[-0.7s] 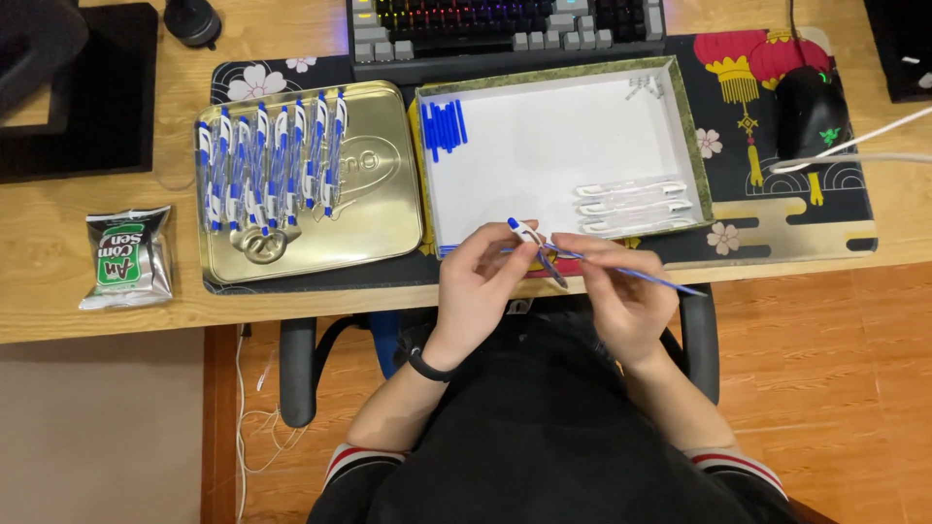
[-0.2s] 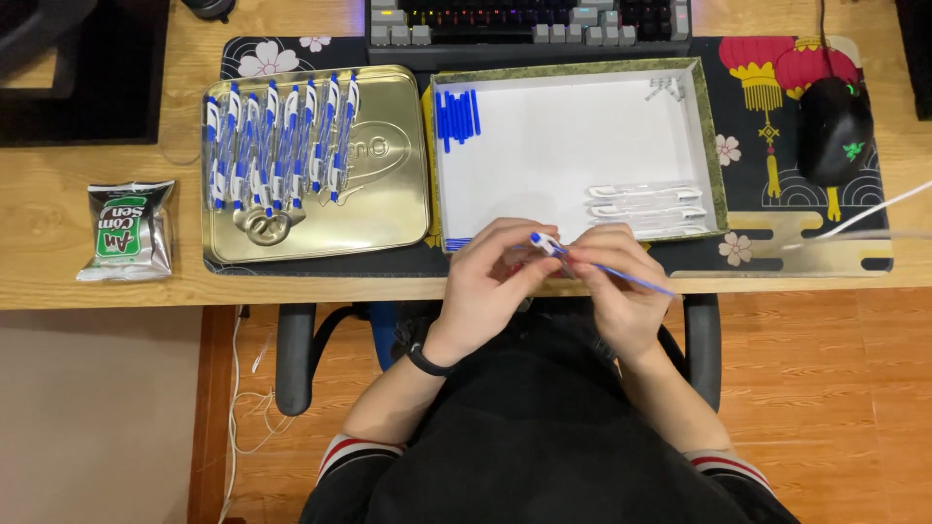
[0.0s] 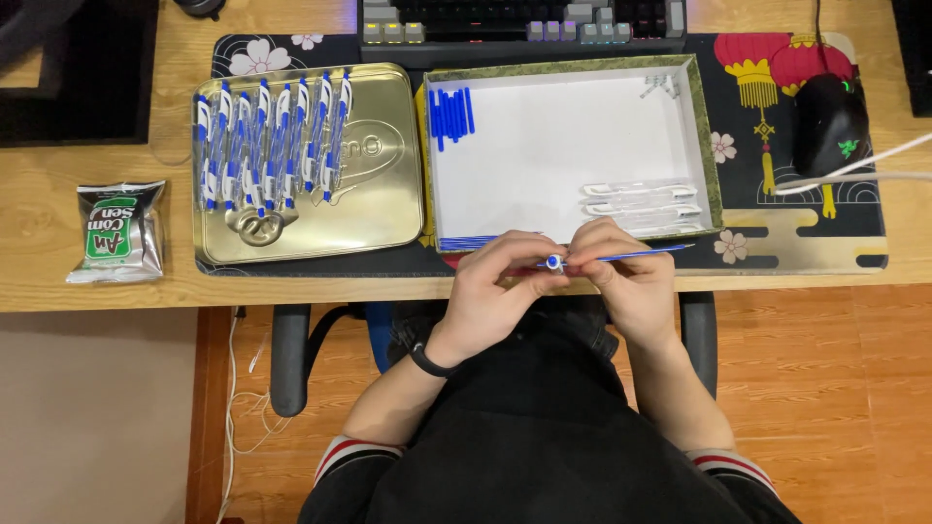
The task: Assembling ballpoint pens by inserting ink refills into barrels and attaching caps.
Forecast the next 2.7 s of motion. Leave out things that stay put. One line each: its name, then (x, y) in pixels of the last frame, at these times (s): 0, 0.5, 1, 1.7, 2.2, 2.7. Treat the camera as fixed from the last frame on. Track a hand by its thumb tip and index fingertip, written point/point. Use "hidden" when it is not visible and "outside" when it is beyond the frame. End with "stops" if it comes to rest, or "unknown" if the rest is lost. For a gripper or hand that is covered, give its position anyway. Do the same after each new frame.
clear pen barrel with blue tip and white clip: (555, 265) (560, 263) (508, 233) stops
blue ink refill: (626, 255) (642, 268) (861, 121) (821, 138) (814, 136) (826, 137)
black computer mouse: (830, 127) (830, 127) (831, 121) (785, 144) (775, 143) (788, 139)
left hand: (565, 275)/(558, 247) (563, 275)/(560, 246) (512, 235)/(505, 209) (513, 237)/(509, 208) stops
right hand: (578, 261)/(570, 261) (612, 265)/(592, 263) (808, 121)/(858, 86) (767, 154)/(807, 107) (763, 153)/(796, 110) (773, 145)/(811, 108)

